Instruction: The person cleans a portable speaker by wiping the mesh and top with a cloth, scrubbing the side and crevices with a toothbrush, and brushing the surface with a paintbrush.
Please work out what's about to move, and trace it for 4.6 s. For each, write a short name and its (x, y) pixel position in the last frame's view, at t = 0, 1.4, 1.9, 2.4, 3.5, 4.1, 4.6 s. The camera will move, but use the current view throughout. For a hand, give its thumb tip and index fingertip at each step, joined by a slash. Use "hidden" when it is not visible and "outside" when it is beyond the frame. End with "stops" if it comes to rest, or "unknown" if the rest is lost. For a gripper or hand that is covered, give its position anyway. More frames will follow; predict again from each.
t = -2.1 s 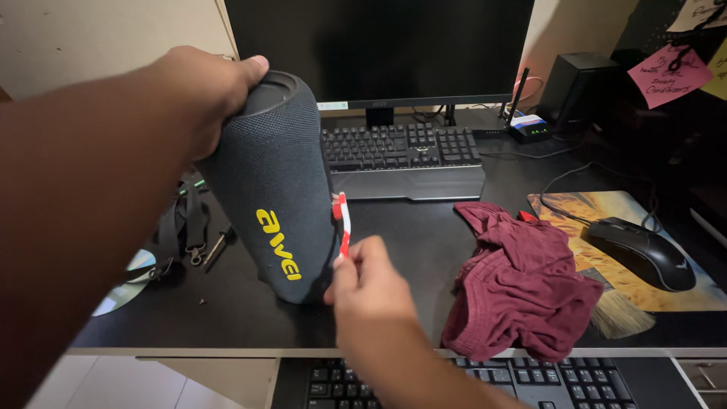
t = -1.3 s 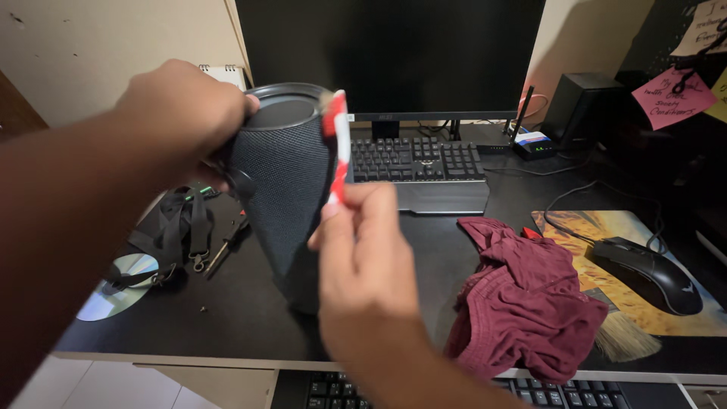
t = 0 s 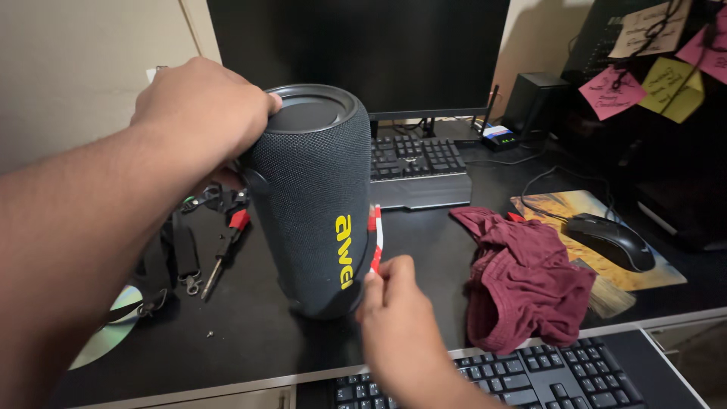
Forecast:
dark gray cylindrical portable speaker: (311, 207) (293, 202) (302, 203) (311, 199) (317, 201) (330, 200) (331, 204)
red and white toothbrush: (377, 252) (384, 233) (371, 298) (374, 317) (360, 339) (367, 339) (374, 316)
left hand: (271, 100)/(238, 142) (299, 81)/(291, 94) (357, 105)/(314, 103) (358, 119)/(340, 109) (361, 95)/(315, 114) (370, 138)/(305, 84) (368, 136)/(292, 90)
right hand: (369, 267)/(378, 279) (381, 251)/(379, 269) (374, 308)/(376, 314) (382, 324)/(383, 330) (374, 356)/(376, 363) (376, 351)/(377, 356) (375, 326)/(377, 335)

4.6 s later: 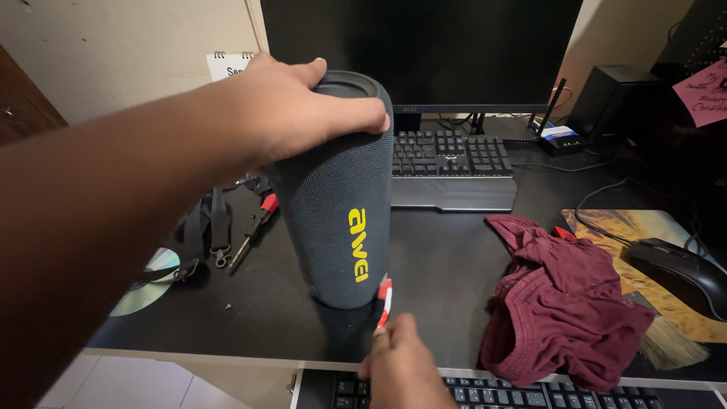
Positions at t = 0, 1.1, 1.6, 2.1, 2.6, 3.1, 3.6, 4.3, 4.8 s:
dark gray cylindrical portable speaker: (337, 198) (325, 199) (319, 199) (316, 200) (309, 197) stops
red and white toothbrush: (383, 318) (369, 255) (354, 286) (355, 311) (379, 302) (343, 243) (350, 279) (365, 283) (354, 266)
left hand: (377, 128)/(311, 74) (353, 133)/(310, 64) (344, 139)/(312, 69) (343, 139)/(316, 70) (330, 136)/(307, 66) stops
right hand: (382, 329)/(384, 338) (402, 269)/(398, 255) (381, 292)/(371, 275) (376, 315)/(368, 304) (399, 309)/(397, 300) (372, 253)/(365, 235) (376, 283)/(365, 267) (384, 287)/(379, 276) (380, 282)/(381, 267)

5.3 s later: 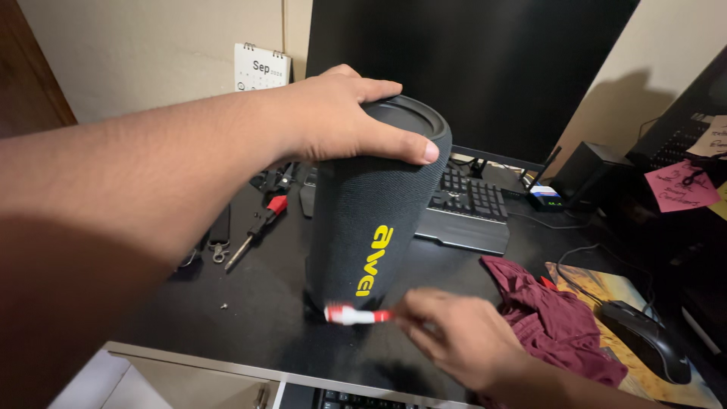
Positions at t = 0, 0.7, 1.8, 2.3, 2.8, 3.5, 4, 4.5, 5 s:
red and white toothbrush: (381, 316) (394, 306) (393, 308) (428, 316) (443, 317) (406, 306) (399, 319) (397, 318) (413, 290)
right hand: (404, 327)/(403, 315) (420, 320)/(414, 305) (418, 329)/(414, 308) (453, 339)/(446, 317) (460, 337)/(458, 320) (430, 333)/(428, 315) (422, 339)/(416, 320) (420, 336)/(416, 318) (431, 313)/(433, 292)

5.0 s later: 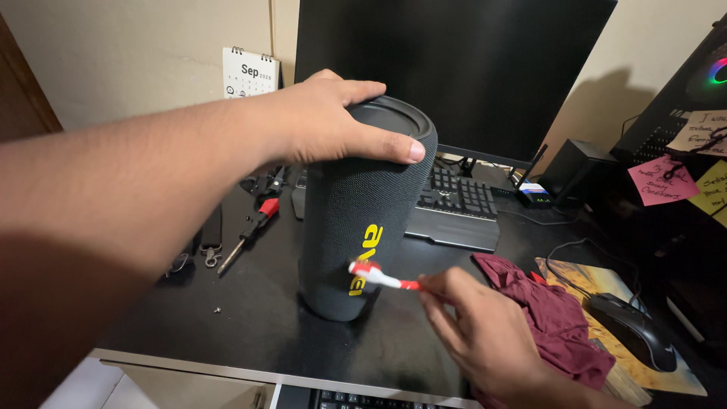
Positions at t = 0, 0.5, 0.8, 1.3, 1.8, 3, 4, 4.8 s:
red and white toothbrush: (404, 284) (399, 287) (421, 251) (413, 331) (419, 329) (409, 281) (357, 253) (340, 289)
left hand: (412, 163)/(375, 91) (288, 163)/(298, 164) (319, 288)/(319, 290) (356, 293)/(345, 297) (345, 286)/(339, 291) (299, 355)/(290, 343) (289, 292)/(279, 288) (290, 301)/(298, 274)
right hand: (423, 306)/(424, 285) (424, 304)/(425, 284) (436, 272)/(446, 259) (433, 340)/(429, 324) (439, 338)/(436, 320) (428, 291)/(422, 278) (373, 282)/(379, 268) (352, 311)/(357, 299)

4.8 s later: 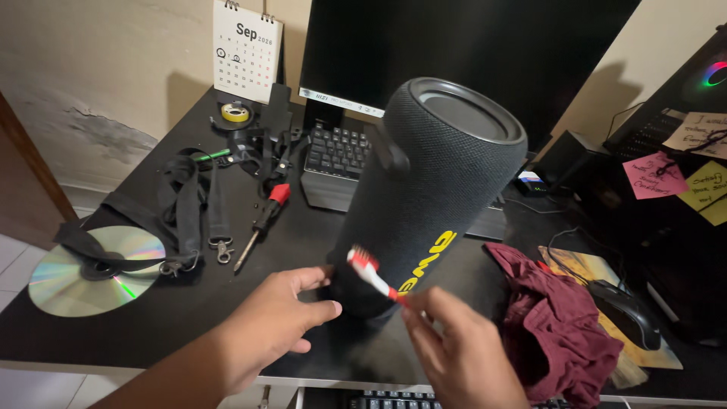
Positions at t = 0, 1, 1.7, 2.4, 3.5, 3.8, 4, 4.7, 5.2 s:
dark gray cylindrical portable speaker: (424, 204) (424, 204) (424, 204) (416, 203) (414, 204) (419, 212) (416, 212) (430, 233) (431, 235)
red and white toothbrush: (392, 293) (354, 316) (343, 274) (383, 222) (533, 210) (501, 188) (526, 215) (577, 156) (572, 167)
left hand: (339, 306)/(334, 273) (322, 317)/(329, 270) (304, 281)/(299, 259) (384, 270)/(365, 176) (435, 268)/(358, 169) (444, 275)/(371, 176) (441, 276)/(368, 181) (468, 286)/(365, 200) (471, 285)/(360, 205)
right hand: (407, 316)/(410, 304) (361, 333)/(375, 322) (343, 289)/(359, 276) (387, 267)/(406, 254) (540, 253)/(540, 243) (523, 215)/(529, 227) (547, 246)/(557, 258) (578, 166)/(600, 189) (579, 180)/(605, 199)

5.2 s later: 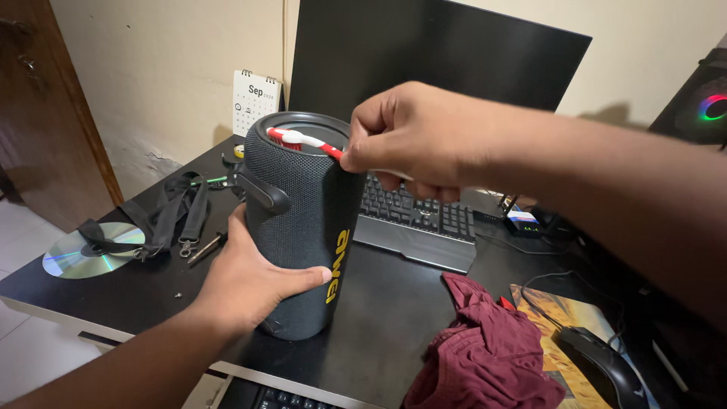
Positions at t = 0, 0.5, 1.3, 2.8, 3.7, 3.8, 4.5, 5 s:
dark gray cylindrical portable speaker: (301, 225) (299, 225) (295, 220) (347, 227) stops
red and white toothbrush: (329, 150) (364, 133) (372, 185) (433, 207) (406, 198) (427, 215) (428, 199) (416, 196)
left hand: (328, 270)/(254, 199) (326, 272)/(247, 198) (313, 276)/(247, 210) (375, 228)/(356, 157) (388, 231)/(361, 160) (386, 229)/(358, 160) stops
right hand: (340, 161)/(373, 180) (377, 141)/(409, 160) (385, 199)/(401, 226) (443, 230)/(451, 246) (414, 214)/(424, 214) (436, 231)/(445, 232) (436, 215)/(443, 224) (429, 215)/(436, 222)

